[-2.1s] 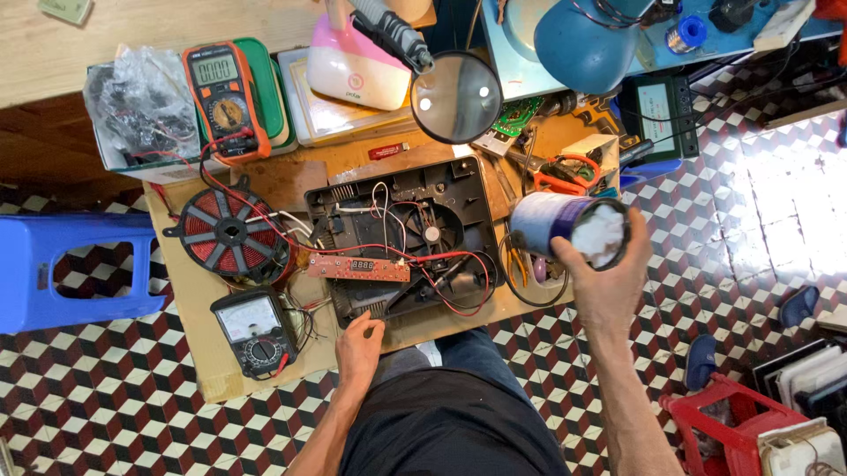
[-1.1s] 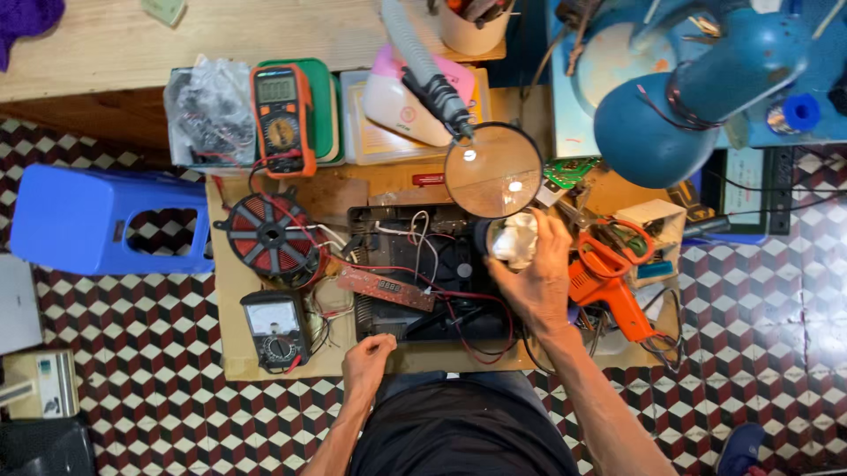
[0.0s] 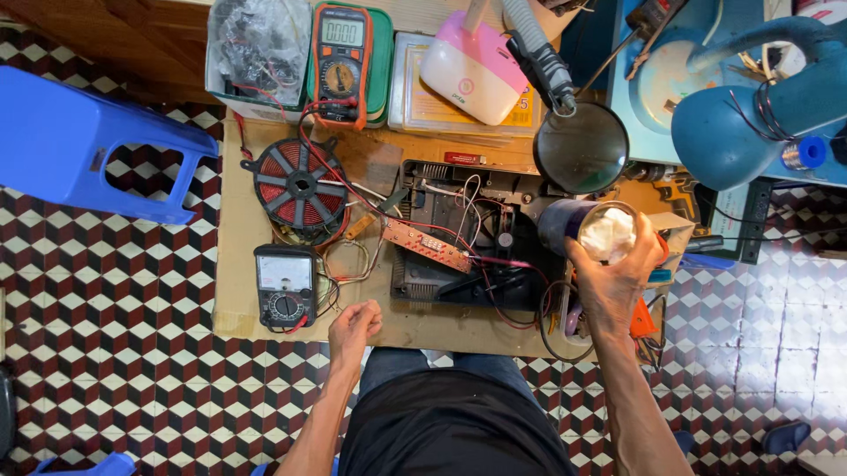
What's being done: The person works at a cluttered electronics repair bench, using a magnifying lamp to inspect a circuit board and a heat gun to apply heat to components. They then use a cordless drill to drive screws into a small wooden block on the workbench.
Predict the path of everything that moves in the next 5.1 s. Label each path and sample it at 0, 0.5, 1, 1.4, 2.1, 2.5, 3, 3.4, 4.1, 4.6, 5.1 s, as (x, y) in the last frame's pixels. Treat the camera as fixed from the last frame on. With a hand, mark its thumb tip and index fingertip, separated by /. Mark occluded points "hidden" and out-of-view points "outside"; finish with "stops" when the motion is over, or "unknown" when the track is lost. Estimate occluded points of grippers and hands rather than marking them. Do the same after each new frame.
blue tin can with white wadding: (589, 230) (458, 218) (561, 221) (627, 245) (605, 233) (550, 222) (531, 231) stops
black cooktop casing with fan and display board: (474, 238) (474, 238) (469, 241) (478, 246) (464, 325) (472, 343) (463, 334) (453, 333) (452, 355) (446, 349) (438, 354)
red and black multimeter test leads: (443, 238) (443, 238) (443, 238) (443, 238) (443, 238) (443, 238) (458, 330) (449, 308) (477, 179) (444, 154) (396, 147)
left hand: (370, 307)/(373, 306) (421, 327)/(417, 322) (433, 297)/(435, 296) (434, 288)/(437, 283) (419, 358)/(416, 351) (426, 370)/(424, 364) (429, 362)/(428, 357) (427, 361)/(429, 355) (416, 367)/(415, 359) stops
right hand: (566, 244)/(639, 212) (448, 238)/(492, 176) (547, 228)/(601, 180) (607, 244)/(674, 198) (580, 228)/(637, 176) (535, 221)/(570, 167) (457, 300)/(460, 277) (441, 298)/(441, 296) (501, 120)/(493, 120) (417, 66)/(426, 70) (401, 198)/(397, 197)

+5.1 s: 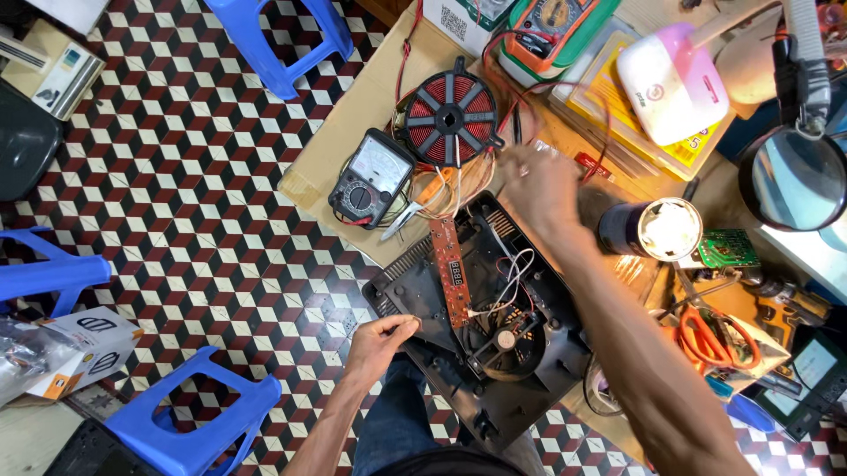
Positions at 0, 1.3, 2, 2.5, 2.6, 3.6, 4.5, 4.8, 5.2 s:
black cooktop casing with fan and display board: (476, 317) (483, 335) (487, 335) (493, 335) (493, 336) (483, 347) (409, 324) (389, 316) (275, 393)
red and black multimeter test leads: (556, 112) (580, 149) stops
round copper induction coil: (450, 119) (466, 143) (470, 131) (460, 103) (450, 96) (466, 107) (499, 142) stops
left hand: (413, 326)/(416, 322) (420, 338)/(423, 335) (420, 340)/(424, 336) (424, 344)/(428, 340) (425, 346)/(428, 342) (413, 365)/(419, 360) (351, 412)/(355, 399) (337, 409)/(339, 397) outside/(253, 471)
right hand: (512, 166)/(506, 165) (487, 201)/(481, 209) (505, 162)/(493, 182) (460, 131)/(452, 140) (426, 134)/(423, 146) (517, 153)/(525, 162) (548, 289)/(525, 288) (500, 344)/(467, 344) (373, 406)/(365, 388)

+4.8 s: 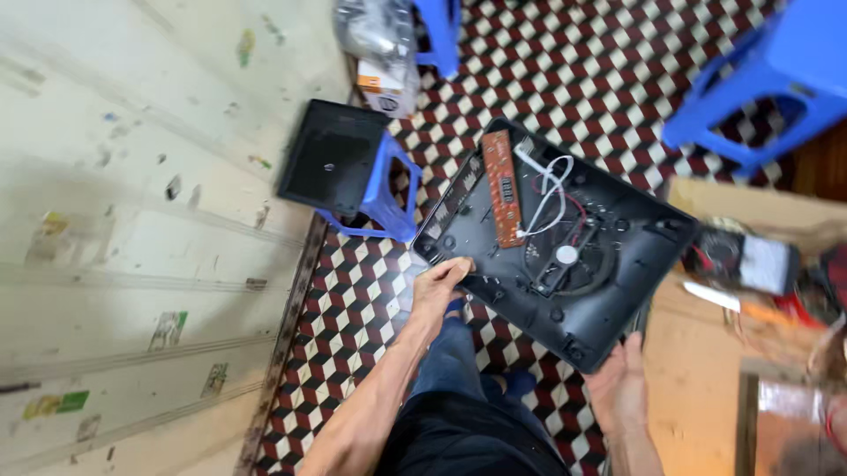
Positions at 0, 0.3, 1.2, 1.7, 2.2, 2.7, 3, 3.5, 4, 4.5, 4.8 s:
black cooktop casing with fan and display board: (556, 242) (430, 223) (319, 183) (367, 175) hidden hidden hidden hidden hidden hidden hidden
flat wooden block: hidden hidden hidden hidden hidden hidden (789, 274) (771, 282) (798, 288) outside outside
left hand: (462, 268)/(466, 264) (369, 258)/(374, 255) (291, 248)/(301, 250) (365, 275)/(372, 279) (503, 304)/(509, 308) (586, 283)/(584, 290) (665, 299)/(651, 306) (765, 290)/(751, 294) (771, 300)/(758, 306) (750, 291)/(742, 293) (805, 430)/(802, 423)
right hand: (636, 333)/(594, 317) (491, 288)/(486, 276) (406, 192)/(408, 188) (417, 330)/(454, 321) (545, 403)/(559, 394) (824, 336)/(812, 331) (830, 308)/(837, 309) (807, 302)/(798, 308) (829, 317)/(816, 324) (834, 448)/(832, 462) outside

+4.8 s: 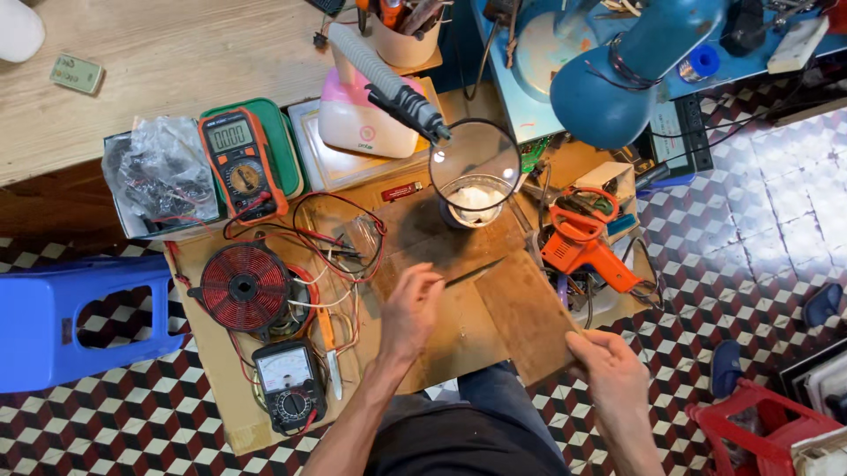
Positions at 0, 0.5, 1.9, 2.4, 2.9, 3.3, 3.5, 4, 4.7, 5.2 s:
blue tin can with white wadding: (474, 201) (469, 210) (392, 264) stops
flat wooden block: (527, 315) (572, 282) (500, 216) (500, 216) (500, 216) (498, 221) (487, 221) (485, 217) (475, 238) (475, 238)
small white piece: hidden hidden (497, 243) (487, 246) (475, 260) (489, 249) (494, 244) hidden hidden hidden
left hand: (434, 289)/(430, 284) (475, 246)/(474, 241) (488, 249)/(487, 248) (484, 250)/(482, 250) (480, 249)/(475, 250) (485, 244)/(498, 229) (483, 257)/(488, 240) (489, 258)/(486, 236) (507, 264)/(477, 236) (481, 322)/(445, 302)
right hand: (577, 340)/(577, 336) (581, 310)/(583, 292) (512, 244)/(505, 247) (513, 245)/(505, 249) (522, 245)/(518, 245) (509, 270)/(512, 250) (519, 262)/(514, 239) (563, 266)/(563, 251) (644, 173)/(650, 165) (600, 176)/(607, 163)

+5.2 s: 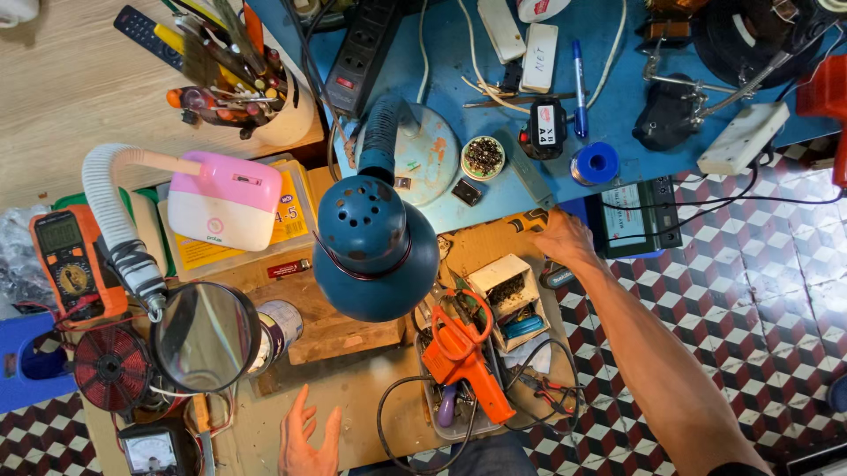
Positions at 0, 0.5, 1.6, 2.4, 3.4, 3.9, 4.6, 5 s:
yellow and black cordless drill: (540, 222) (574, 270) outside (348, 451) (342, 447) (339, 446) (268, 449) (283, 443)
left hand: (337, 414)/(303, 388) (331, 415)/(301, 384) (340, 356)/(337, 342) (346, 355)/(340, 351) (342, 356)/(346, 346) (341, 358)/(344, 352) (347, 360)/(344, 344) (349, 358)/(343, 338)
right hand: (524, 237)/(543, 216) (570, 289)/(589, 278) (361, 468)/(370, 452) (364, 454)/(371, 442) (362, 446)/(366, 442) (360, 443)/(365, 442) (311, 448)/(316, 433) (326, 439)/(334, 419)

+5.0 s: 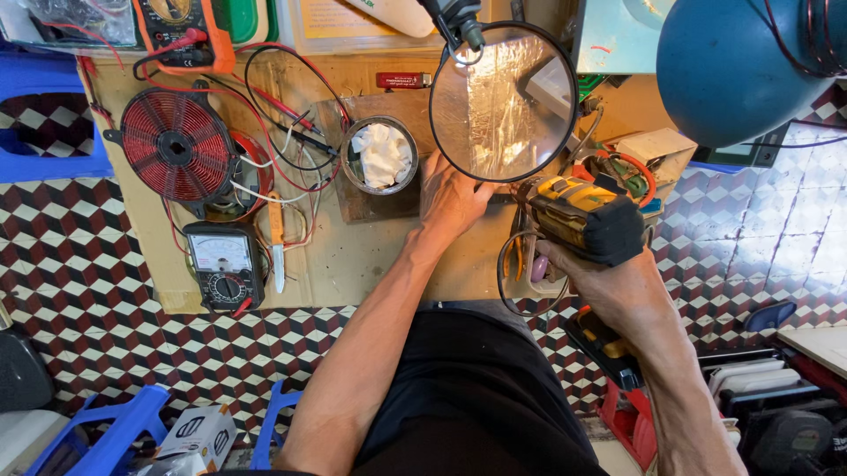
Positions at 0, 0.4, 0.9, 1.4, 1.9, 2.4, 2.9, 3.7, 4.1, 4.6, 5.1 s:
yellow and black cordless drill: (585, 225) (580, 230) (583, 227) (611, 238) (601, 253) (601, 247) (601, 245) (603, 244) (576, 237) (579, 230) (594, 234)
left hand: (501, 181)/(496, 157) (503, 179)/(493, 151) (503, 180)/(491, 149) (495, 181)/(493, 155) (487, 185)/(500, 177) (493, 183)/(495, 178) (492, 184)/(496, 182) (484, 189)/(487, 192) (491, 183)/(497, 175) (497, 181)/(493, 156) (495, 182)/(494, 162)
right hand: (542, 246)/(543, 228) (534, 246)/(540, 228) (532, 246)/(535, 238) (563, 254)/(573, 245) (560, 263)/(560, 261) (560, 258)/(561, 259) (561, 257)/(560, 260) (560, 255)/(561, 252) (539, 256)/(545, 242) (541, 250)/(543, 245) (535, 248)/(546, 229)

